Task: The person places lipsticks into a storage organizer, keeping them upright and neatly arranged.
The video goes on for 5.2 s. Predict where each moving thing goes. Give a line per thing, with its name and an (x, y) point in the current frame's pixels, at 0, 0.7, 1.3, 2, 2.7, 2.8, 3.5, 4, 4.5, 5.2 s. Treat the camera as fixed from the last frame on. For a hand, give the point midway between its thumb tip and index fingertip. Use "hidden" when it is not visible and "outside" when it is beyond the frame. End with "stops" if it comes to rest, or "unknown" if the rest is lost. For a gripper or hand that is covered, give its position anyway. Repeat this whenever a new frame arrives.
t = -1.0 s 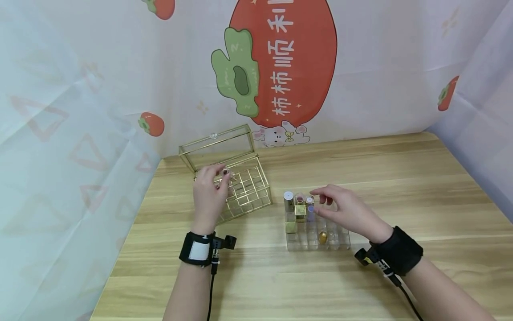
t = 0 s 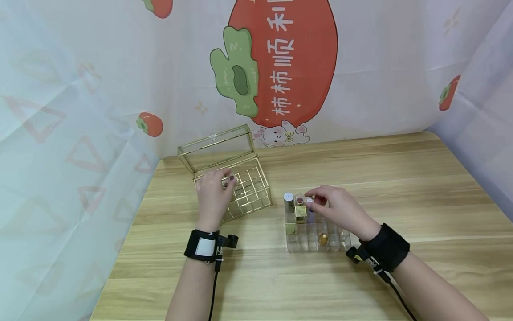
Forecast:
rose-gold lipstick with clear cap: (309, 202) (310, 202) (312, 197) (315, 183) (299, 188) (298, 189) (295, 190) (293, 191) (279, 191) (237, 180)
left hand: (230, 176) (230, 176) (221, 173) (231, 175) (273, 189) (276, 191) (277, 191) (276, 189) (264, 185) (224, 175)
right hand: (303, 203) (303, 202) (306, 197) (320, 181) (313, 186) (311, 188) (308, 191) (304, 195) (304, 198) (312, 200)

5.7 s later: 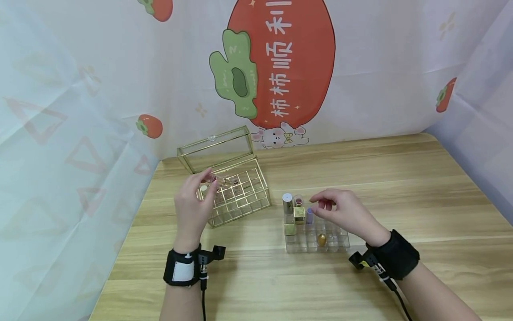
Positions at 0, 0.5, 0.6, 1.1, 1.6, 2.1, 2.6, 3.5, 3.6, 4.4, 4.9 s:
rose-gold lipstick with clear cap: (220, 181) (214, 186) (214, 187) (213, 190) (214, 192) (215, 192) (216, 192) (218, 193) stops
lavender lipstick tube: (309, 216) (309, 216) (309, 216) (310, 215) (310, 215) (310, 214) (310, 214) (310, 214) (310, 213) (312, 207) (314, 195)
left hand: (209, 176) (206, 180) (205, 181) (208, 187) (209, 189) (211, 189) (209, 188) (214, 192) (213, 192) (213, 192) (222, 189)
right hand: (309, 208) (307, 213) (307, 214) (306, 214) (306, 214) (306, 214) (306, 214) (306, 214) (307, 214) (309, 206) (313, 195)

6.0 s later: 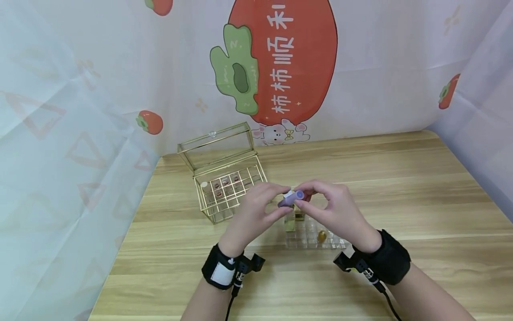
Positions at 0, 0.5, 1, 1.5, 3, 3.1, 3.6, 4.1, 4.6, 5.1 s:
lavender lipstick tube: (292, 198) (290, 198) (280, 195) (255, 184) (202, 183) (200, 183) (201, 186) (202, 188) (204, 188) (206, 192)
left hand: (288, 202) (289, 204) (278, 197) (253, 187) (202, 185) (201, 186) (202, 188) stops
right hand: (292, 200) (289, 201) (292, 198) (301, 203) (318, 243) (318, 243) (318, 240) (317, 236) stops

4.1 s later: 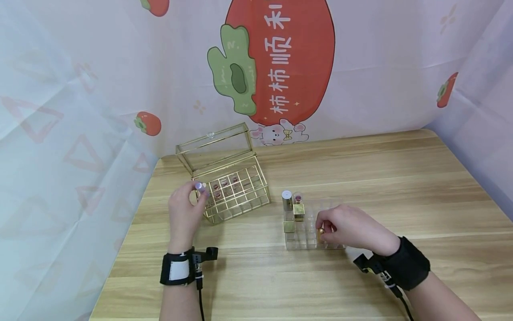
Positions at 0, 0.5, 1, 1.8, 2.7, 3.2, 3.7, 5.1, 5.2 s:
lavender lipstick tube: (200, 189) (202, 189) (204, 193) (205, 195) stops
rounded amber-gold lipstick: (321, 233) (320, 232) (320, 232) (319, 232) (317, 214) (313, 199) (301, 197) (286, 203) (285, 202)
left hand: (200, 189) (201, 190) (203, 192) (203, 192) (201, 188) (215, 185) (245, 189) (286, 206) (285, 205)
right hand: (317, 236) (315, 235) (315, 236) (315, 234) (317, 213) (315, 201) (306, 198) (289, 205) (289, 205)

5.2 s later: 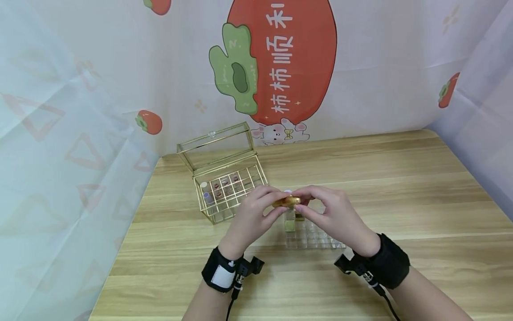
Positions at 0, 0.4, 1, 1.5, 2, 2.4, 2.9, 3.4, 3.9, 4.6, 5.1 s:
rounded amber-gold lipstick: (286, 202) (269, 192) (226, 182) (204, 183) (202, 187) (203, 189) (204, 193) (205, 196) (207, 199) hidden hidden
square gold and black lipstick: (299, 216) (299, 216) (299, 216) (301, 210) (301, 210) (302, 210) (301, 210) (301, 210) (302, 209) (302, 208) (305, 202)
left hand: (286, 204) (268, 195) (225, 185) (203, 184) (202, 188) (202, 189) (203, 194) (205, 194) (206, 196) (205, 195) (205, 189)
right hand: (290, 204) (295, 202) (297, 210) (297, 212) (297, 212) (297, 212) (297, 212) (297, 211) (296, 210) (297, 208) (302, 199)

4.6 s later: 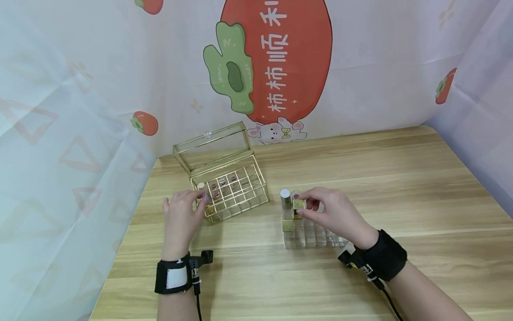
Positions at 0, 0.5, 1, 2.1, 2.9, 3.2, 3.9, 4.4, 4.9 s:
square gold and black lipstick: (298, 208) (301, 201) (298, 195) (284, 203) (277, 200) (259, 194) (231, 180) (216, 185) (212, 190)
left hand: (202, 196) (202, 190) (227, 191) (282, 208) (276, 202) (264, 195) (227, 180) (212, 184) (207, 193)
right hand: (295, 208) (299, 198) (303, 191) (288, 203) (284, 203) (288, 199) stops

